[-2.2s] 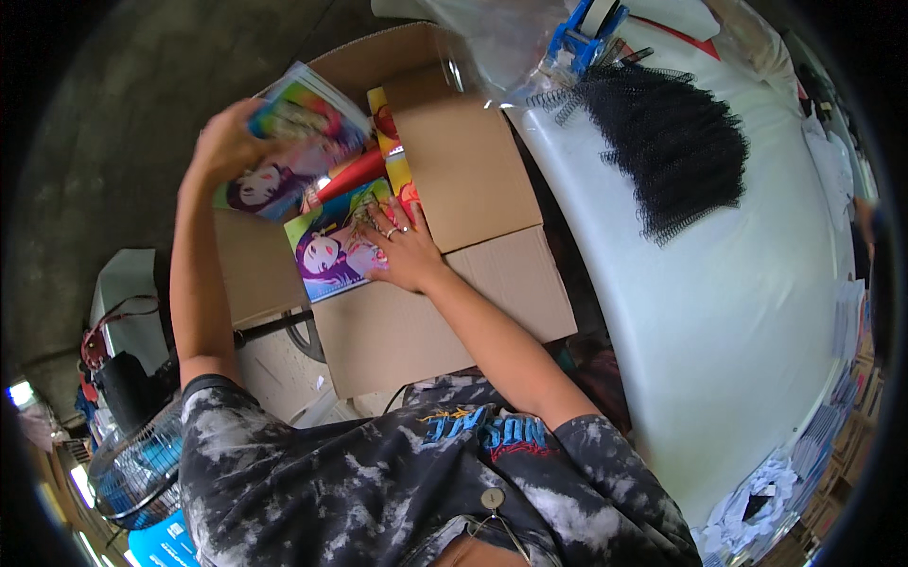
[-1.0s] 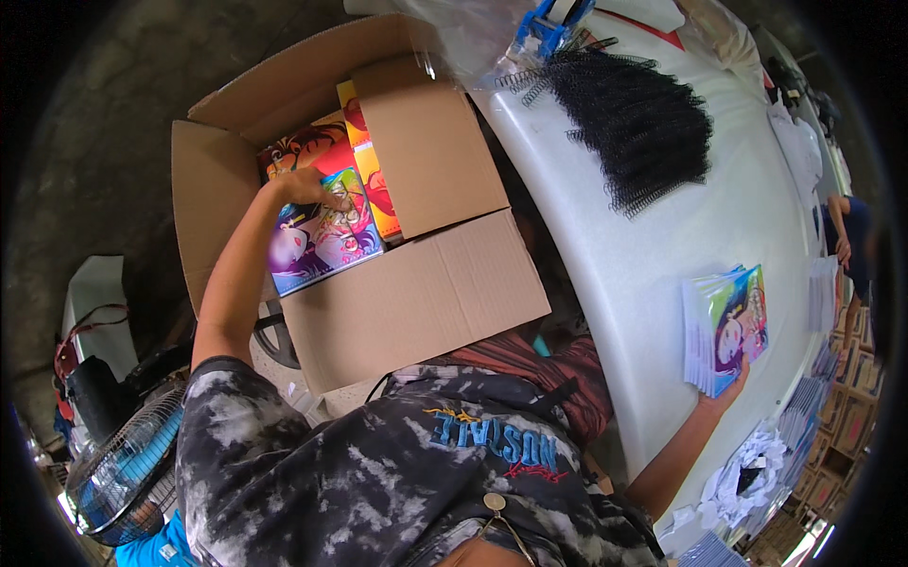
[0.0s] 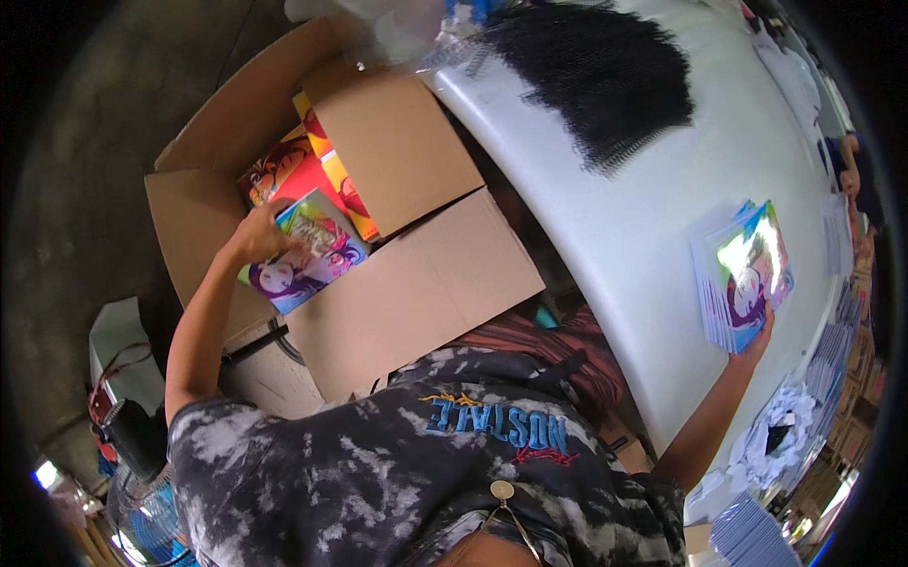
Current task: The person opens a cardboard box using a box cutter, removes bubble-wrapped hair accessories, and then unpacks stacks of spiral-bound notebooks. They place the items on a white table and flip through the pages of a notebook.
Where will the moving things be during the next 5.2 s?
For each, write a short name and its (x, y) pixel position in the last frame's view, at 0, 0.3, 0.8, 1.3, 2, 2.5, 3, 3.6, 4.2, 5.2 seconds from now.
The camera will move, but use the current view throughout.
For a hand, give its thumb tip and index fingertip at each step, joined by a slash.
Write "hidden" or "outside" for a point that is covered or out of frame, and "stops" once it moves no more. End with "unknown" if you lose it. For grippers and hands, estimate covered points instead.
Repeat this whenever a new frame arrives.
stack of purple-haired girl notebooks: (745, 276) (746, 274) (710, 275) stops
stack of purple-haired girl notebooks: (305, 251) (262, 254) (797, 258) (779, 261) stops
thick stack of red-orange notebooks: (311, 123) (311, 123) (311, 123) (311, 123) (311, 123) (311, 123) (311, 123) (311, 123) (277, 117) (278, 114)
stack of red-orange Glam Girl notebooks: (349, 196) (349, 196) (349, 196) (349, 196) (349, 196) (307, 177) (315, 185) (320, 181) (313, 186) (313, 186)
left hand: (301, 249)/(295, 209) (236, 293)/(211, 218) (819, 217)/(797, 211) (800, 209)/(762, 129) (253, 79)/(246, 77) (315, 157)/(329, 174) (314, 157)/(321, 164) (324, 146)/(323, 154) (308, 93)/(307, 106) (296, 84)/(304, 100)
right hand: (768, 304)/(759, 284) (758, 290)/(748, 273) (791, 314)/(771, 274) (777, 291)/(764, 265) (772, 306)/(784, 285) (789, 307)/(788, 285) (774, 309)/(787, 289) (776, 308)/(787, 289) (784, 309)/(790, 290) (789, 290)/(790, 262)

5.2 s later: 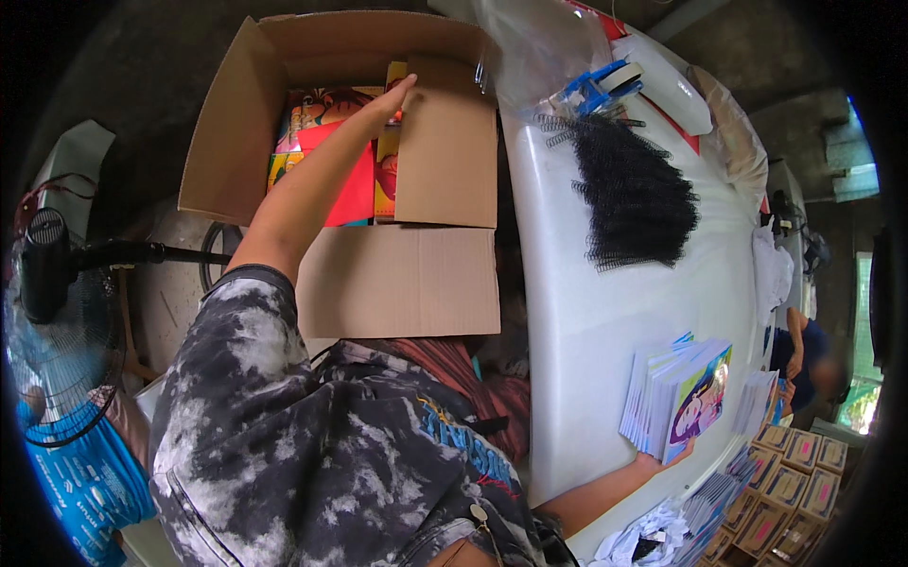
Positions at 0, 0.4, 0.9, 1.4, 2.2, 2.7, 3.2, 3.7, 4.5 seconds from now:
thick stack of red-orange notebooks: (396, 92) (394, 79) (399, 78) (396, 90) (295, 57) (783, 445) (747, 387) (754, 353) (754, 353)
left hand: (415, 76)/(398, 90) (413, 70)/(417, 91) (426, 76)/(430, 93) (413, 82)/(419, 99) (239, 123)/(208, 64) (797, 333)/(786, 320) (754, 329)/(736, 314) (606, 58)/(590, 25) (341, 86)/(334, 78)
right hand: (691, 425)/(697, 408) (693, 417)/(698, 398) (693, 429)/(696, 409) (692, 431)/(691, 405) (623, 437)/(658, 455) (608, 404)/(656, 437) (634, 367)/(677, 409) (703, 381)/(738, 408) (620, 113)/(622, 110)

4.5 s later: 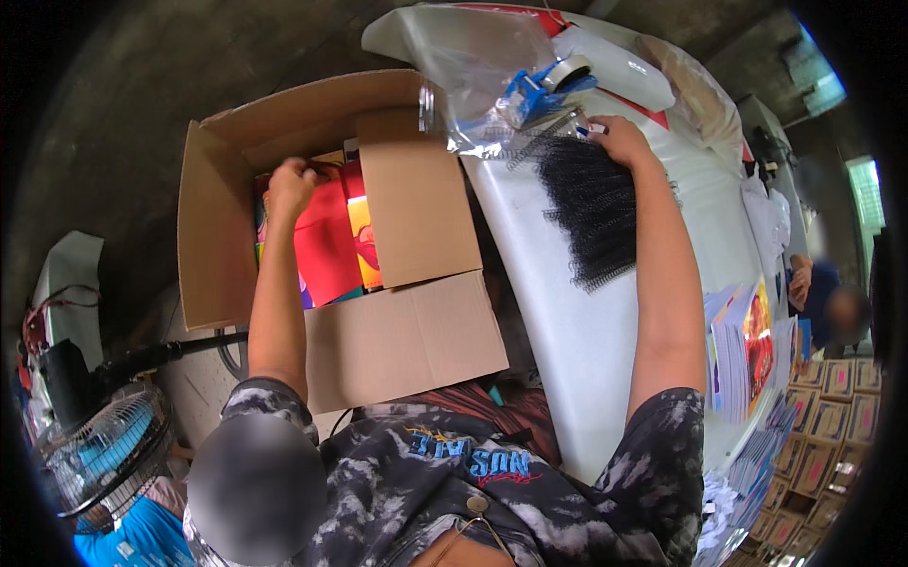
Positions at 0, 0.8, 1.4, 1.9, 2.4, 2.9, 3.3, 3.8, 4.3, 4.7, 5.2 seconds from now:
stack of red-orange Glam Girl notebooks: (366, 241) (362, 260) (376, 259) (374, 256) (372, 250) (375, 257) (279, 216) (720, 344) (635, 447) (668, 412) (672, 373)
blue-handled pliers: (585, 129) (661, 129) (668, 151) (686, 130) (713, 134) (712, 301) (682, 365) (698, 389) (698, 389) (698, 389) (654, 294)
left hand: (313, 172)/(305, 164) (374, 226)/(379, 214) (381, 228)/(388, 216) (386, 232)/(393, 213) (381, 221)/(389, 208) (376, 230)/(351, 213) (214, 215)/(206, 216) (486, 215)/(550, 157) (618, 412)/(598, 379) (670, 382)/(651, 345) (606, 263)/(630, 242)
right hand: (589, 130)/(591, 124) (653, 134)/(662, 130) (653, 138)/(659, 137) (666, 137)/(673, 145) (703, 152)/(708, 156) (680, 331)/(687, 342) (652, 368)/(657, 373) (640, 369)/(657, 332) (618, 459)/(636, 442) (640, 418)/(645, 412) (657, 395)/(662, 391)

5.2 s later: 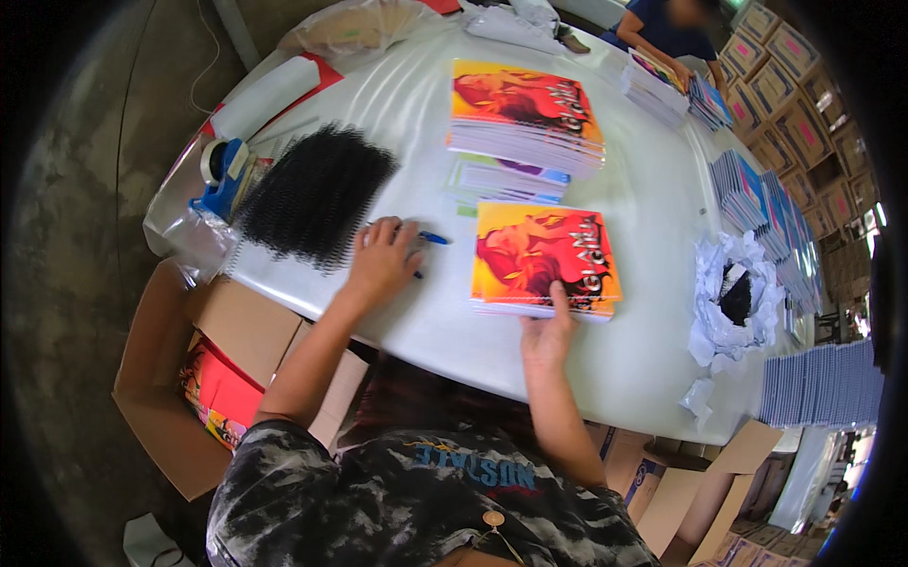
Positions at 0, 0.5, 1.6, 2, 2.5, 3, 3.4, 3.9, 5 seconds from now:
stack of red-orange Glam Girl notebooks: (545, 258) (555, 244) (551, 245) (558, 239) (555, 236) (553, 233) (554, 202) (555, 193) (556, 192)
blue-handled pliers: (423, 247) (415, 231) (494, 51) stops
left hand: (412, 255)/(410, 225) (420, 236)/(418, 218) (418, 139)/(402, 110) (110, 476)/(95, 486) outside (225, 560)/outside outside outside outside
right hand: (553, 285)/(565, 274) (564, 272)/(587, 269) (555, 268)/(575, 260) (568, 266)/(580, 253) (569, 263)/(579, 250) (571, 253)/(577, 238) (574, 214)/(579, 201) (579, 206)/(584, 190) (582, 204)/(579, 193)

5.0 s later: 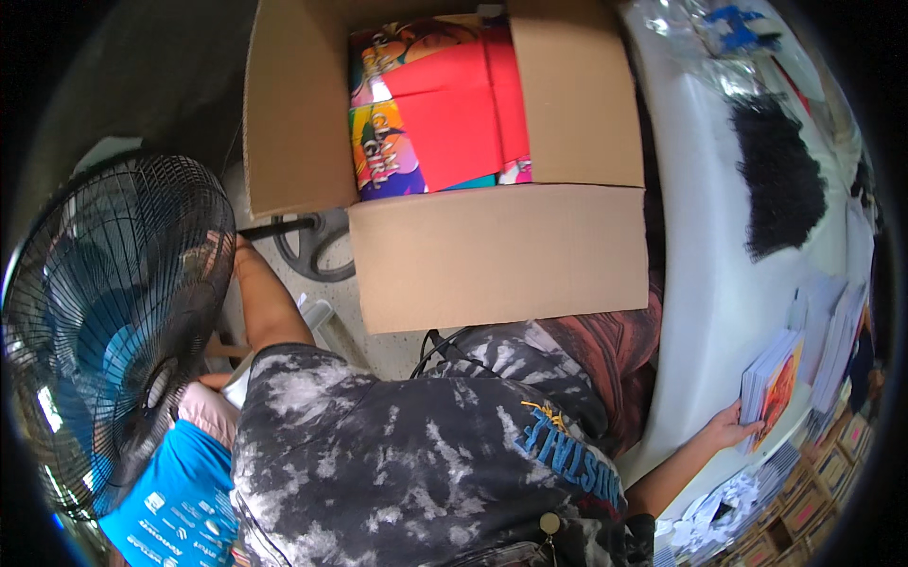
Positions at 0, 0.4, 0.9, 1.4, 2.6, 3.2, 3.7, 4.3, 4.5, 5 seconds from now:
stack of red-orange Glam Girl notebooks: (773, 388) (770, 391) (786, 394) (782, 397) (787, 392) (787, 402) (800, 403) stops
black standing fan with blue blades: (121, 326) (83, 258) stops
large open cardboard box: (454, 135) (454, 135) (454, 135) (454, 135) (426, 98) (480, 118) (630, 177) stops
single notebook with blue-pink back cover: hidden hidden hidden hidden hidden hidden (808, 409) (732, 480) (740, 464) (737, 426)
left hand: (213, 233)/(206, 258) (288, 247)/(273, 249) (422, 348)/(415, 337) (797, 352)/(815, 358) outside (527, 59)/(519, 4) (772, 394)/(812, 400) (794, 465)/(822, 418) (767, 412)/(803, 388) (739, 351)/(761, 348)
right hand: (763, 423)/(770, 409) (755, 430)/(759, 417) (766, 436)/(768, 428) (760, 447)/(764, 432) (771, 443)/(771, 419) (767, 439)/(767, 435) (757, 432)/(756, 414) (710, 511)/(716, 512) (716, 486)/(724, 486) (726, 472)/(738, 469)

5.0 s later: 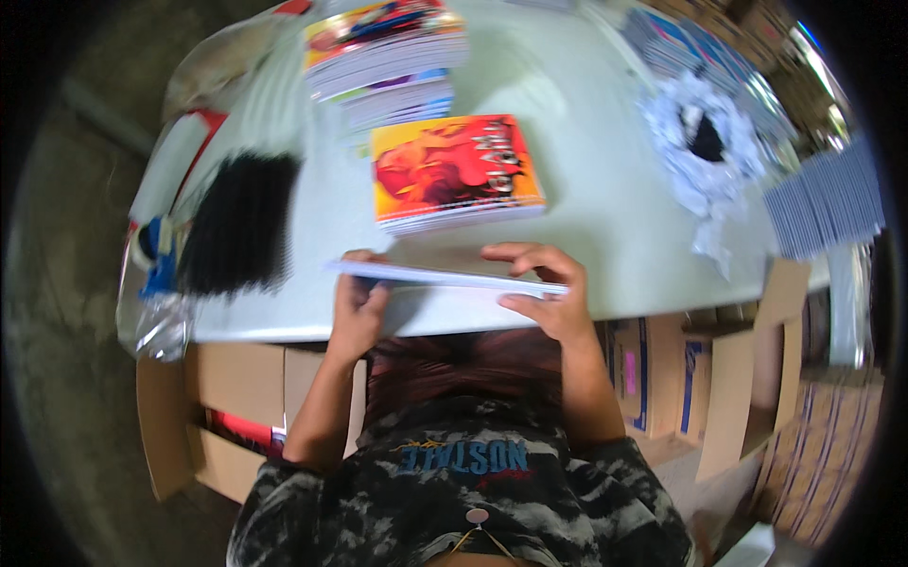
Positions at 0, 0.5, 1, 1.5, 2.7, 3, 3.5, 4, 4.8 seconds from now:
single notebook with blue-pink back cover: (451, 279) (457, 261) (463, 247) (466, 241) (502, 246) (502, 249) (480, 241) (472, 246) (460, 257)
black spiral binding coil: hidden hidden (291, 179) (340, 212) (324, 264) (330, 250) (349, 202) (347, 198) (298, 237)
left hand: (386, 285)/(381, 260) (316, 222)/(294, 203) (292, 184)/(291, 180) (348, 211)/(352, 224) (323, 234)/(331, 196) (320, 274)/(343, 268) (354, 201)/(355, 198) (358, 199)/(358, 198) (349, 207)/(366, 212)
right hand: (495, 290)/(497, 270) (509, 277)/(504, 255) (516, 266)/(514, 234) (518, 261)/(513, 234) (555, 263)/(556, 237) (558, 269)/(560, 243) (535, 263)/(536, 233) (527, 273)/(523, 245) (514, 278)/(504, 251)

